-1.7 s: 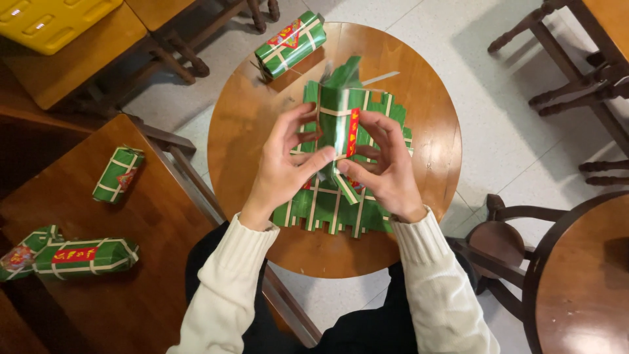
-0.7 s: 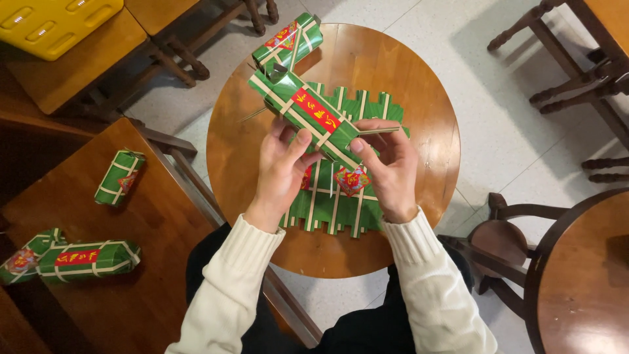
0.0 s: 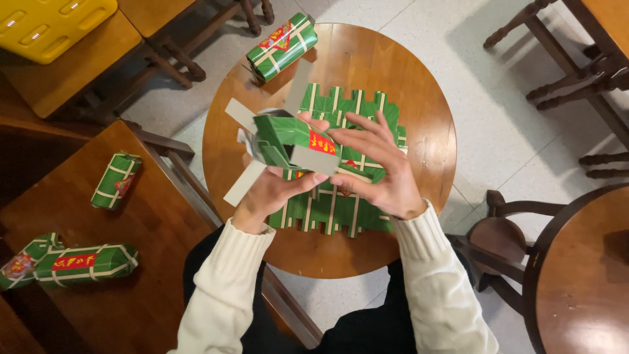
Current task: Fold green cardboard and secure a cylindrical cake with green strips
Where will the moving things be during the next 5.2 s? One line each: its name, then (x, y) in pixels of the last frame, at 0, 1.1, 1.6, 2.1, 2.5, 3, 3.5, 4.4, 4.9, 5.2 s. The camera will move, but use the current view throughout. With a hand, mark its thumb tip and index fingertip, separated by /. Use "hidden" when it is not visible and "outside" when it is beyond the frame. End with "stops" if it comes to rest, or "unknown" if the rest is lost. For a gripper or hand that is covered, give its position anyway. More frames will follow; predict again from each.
green cardboard cake tube with red labels: (300, 144) (306, 151) (305, 149) (340, 131) (349, 157) (337, 149) (339, 147) (343, 148) (334, 140) (332, 136)
left hand: (325, 178)/(305, 114) (330, 163)/(317, 140) (318, 152)/(301, 146) (313, 142)/(302, 104) (346, 174)/(332, 129) (342, 165)/(317, 123) (343, 162)/(320, 125) (345, 160)/(324, 129) (338, 154)/(320, 129) (330, 151)/(314, 128)
right hand: (329, 181)/(332, 135) (322, 180)/(321, 145) (318, 174)/(323, 152) (360, 137)/(357, 122) (379, 128)/(360, 136) (368, 161)/(360, 153) (362, 157)/(365, 143) (365, 168)/(388, 144) (358, 158)/(357, 151) (356, 154)/(358, 151)

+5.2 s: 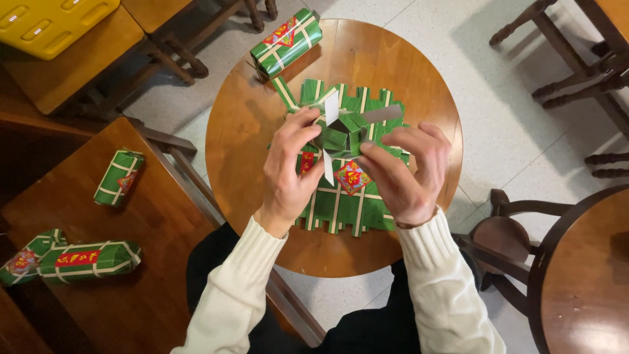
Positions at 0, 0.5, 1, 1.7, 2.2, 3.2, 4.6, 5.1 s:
green cardboard cake tube with red labels: (336, 133) (328, 129) (322, 154) (318, 149) (320, 160) (319, 160) (322, 160) (327, 163)
left hand: (334, 149)/(319, 125) (329, 144)/(308, 127) (348, 172)/(319, 126) (334, 152)/(319, 136) (317, 151)/(334, 147) (355, 177)/(341, 152) (353, 173)/(342, 144) (355, 179)/(340, 138)
right hand: (360, 151)/(362, 148) (359, 152)/(352, 141) (332, 184)/(346, 159) (349, 168)/(350, 156) (352, 173)/(351, 168) (342, 184)/(336, 167) (336, 177)/(339, 169) (359, 178)/(348, 161)

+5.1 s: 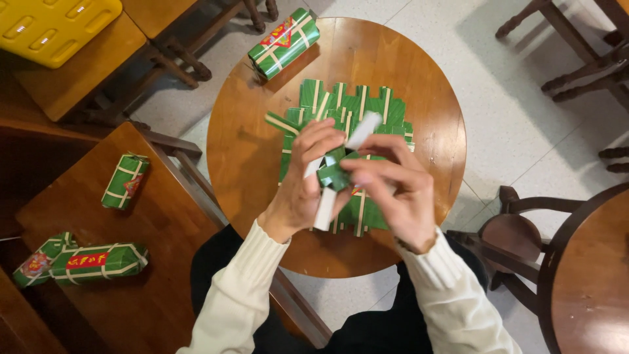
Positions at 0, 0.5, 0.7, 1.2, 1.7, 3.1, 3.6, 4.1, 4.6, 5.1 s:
green cardboard cake tube with red labels: (326, 162) (346, 156) (344, 156) (344, 150) (339, 148) (346, 147) (342, 135) (339, 121) stops
left hand: (355, 178)/(338, 137) (363, 182)/(338, 129) (337, 177)/(337, 146) (334, 152)/(336, 139) (333, 162)/(335, 145) (343, 167)/(341, 163) (336, 163)/(334, 155) (330, 147)/(325, 154) (332, 150)/(332, 160) (339, 156)/(336, 164)
right hand: (358, 178)/(348, 161) (401, 173)/(357, 142) (364, 165)/(352, 146) (362, 159)/(356, 136) (358, 157)/(360, 128) (361, 150)/(359, 142) (349, 160)/(353, 157) (349, 150)/(350, 149) (347, 152)/(345, 154) (348, 153)/(348, 156)

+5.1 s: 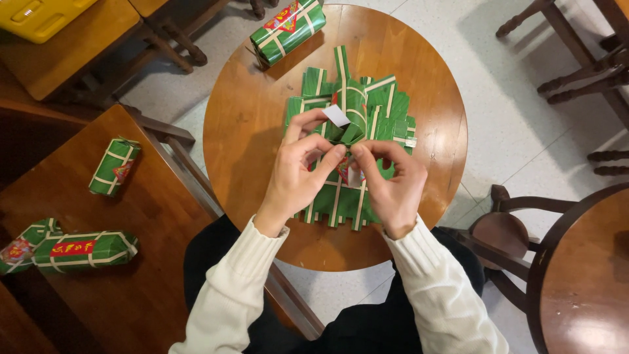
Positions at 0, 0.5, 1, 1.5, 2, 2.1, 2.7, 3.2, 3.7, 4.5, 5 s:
green cardboard cake tube with red labels: (349, 113) (341, 123) (346, 143) (336, 137) (346, 129) (345, 127) (347, 110) (352, 103) (351, 99) (356, 89) (349, 90)
left hand: (343, 150)/(339, 158) (346, 169)/(362, 134) (354, 174)/(354, 148) (350, 163)/(337, 136) (342, 152)/(348, 146) (340, 152)/(350, 148) (338, 151)/(357, 148) (338, 143)/(334, 143) (335, 142)/(332, 146) (337, 142)/(333, 146) (334, 143)/(328, 148)
right hand: (353, 146)/(352, 149) (367, 151)/(367, 147) (376, 152)/(370, 142) (358, 159)/(369, 139) (367, 147)/(373, 135) (367, 147)/(372, 136) (368, 157)/(366, 143) (350, 150)/(353, 146) (354, 146)/(359, 143) stops

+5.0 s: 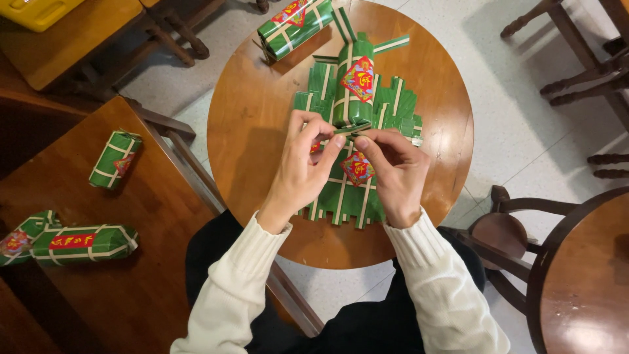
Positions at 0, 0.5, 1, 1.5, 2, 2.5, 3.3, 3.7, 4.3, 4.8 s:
green cardboard cake tube with red labels: (356, 84) (354, 83) (353, 78) (359, 68) (365, 69) (402, 103) (400, 110) (396, 106) (359, 148) (346, 130)
left hand: (340, 137)/(332, 142) (344, 140)/(336, 143) (350, 140)/(345, 142) (352, 129)/(353, 134) (343, 134)/(347, 130) (350, 150)/(349, 137) (345, 148)/(345, 137) (347, 151)/(343, 125) (354, 165)/(355, 118) (344, 151)/(333, 100)
right hand: (359, 138)/(361, 136) (365, 138)/(368, 136) (368, 134)/(369, 131) (351, 142)/(354, 135) (349, 143)/(352, 136) (393, 125)/(382, 113) (377, 129)/(382, 126) (371, 132)/(381, 117) (325, 163)/(348, 118) (373, 139)/(364, 106)

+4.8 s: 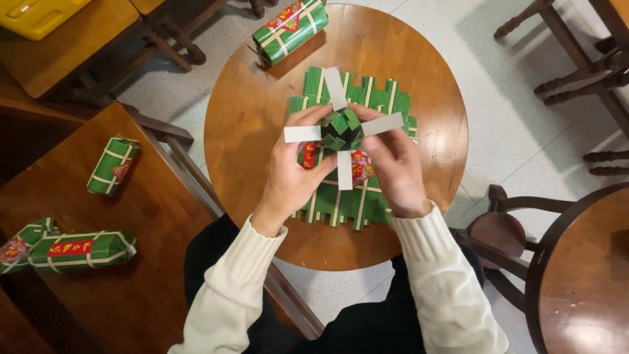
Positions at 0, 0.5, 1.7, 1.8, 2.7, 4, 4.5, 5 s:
green cardboard cake tube with red labels: (341, 133) (343, 134) (347, 140) (347, 140) (343, 139) (351, 143) (337, 144) (333, 141)
left hand: (340, 153)/(327, 103) (338, 153)/(332, 114) (336, 149)/(336, 124) (334, 145)/(336, 122) (335, 143)/(331, 125) (339, 154)/(339, 131) (325, 151)/(321, 113) (318, 145)/(315, 118)
right hand: (368, 142)/(358, 109) (352, 141)/(357, 118) (364, 137)/(364, 126) (364, 137)/(363, 122) (345, 141)/(358, 124) (352, 145)/(369, 125) (350, 160)/(349, 116) (337, 161)/(341, 116)

